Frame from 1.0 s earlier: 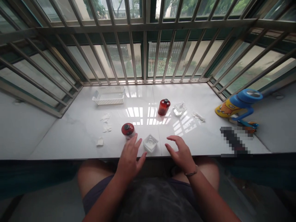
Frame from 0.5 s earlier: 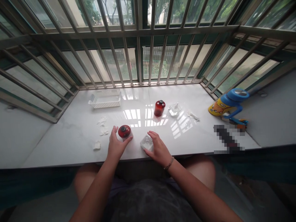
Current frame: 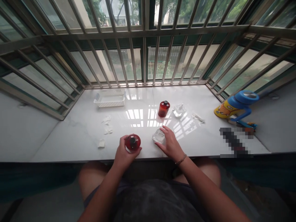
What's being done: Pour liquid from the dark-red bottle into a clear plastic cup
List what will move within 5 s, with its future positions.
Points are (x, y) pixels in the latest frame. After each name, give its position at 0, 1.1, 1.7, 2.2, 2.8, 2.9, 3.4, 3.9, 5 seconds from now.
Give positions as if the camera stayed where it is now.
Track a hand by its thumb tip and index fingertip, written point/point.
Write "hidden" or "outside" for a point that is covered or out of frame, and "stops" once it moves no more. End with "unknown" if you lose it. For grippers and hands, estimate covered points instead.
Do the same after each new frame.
dark-red bottle: (133, 144) (148, 164) (148, 166) (148, 169) (145, 173) (143, 175) (136, 161) (134, 156) (132, 154)
small black bottle cap: (133, 141) (156, 162) (155, 162) (153, 165) (151, 168) (151, 169) (179, 138) (184, 138) (184, 139)
left hand: (140, 148)/(130, 137) (150, 171)/(149, 153) (149, 173)/(150, 156) (151, 183)/(153, 159) (147, 192)/(150, 165) (145, 196)/(149, 168) (140, 174)/(138, 153) (140, 163)/(133, 147) (139, 159)/(130, 143)
right hand: (158, 141)/(160, 129) (154, 168)/(152, 155) (157, 168)/(152, 161) (160, 172)/(153, 168) (158, 174)/(150, 175) (158, 174)/(149, 175) (178, 140)/(178, 140) (181, 140)/(181, 138) (154, 144)/(162, 129)

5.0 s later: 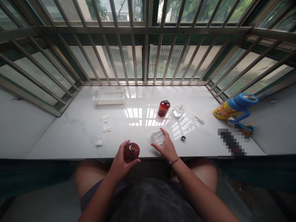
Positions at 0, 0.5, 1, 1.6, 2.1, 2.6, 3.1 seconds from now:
dark-red bottle: (131, 152) (136, 145) (137, 144) (136, 145) (138, 144) (137, 144) (137, 146)
left hand: (138, 158)/(129, 141) (143, 148)/(134, 137) stops

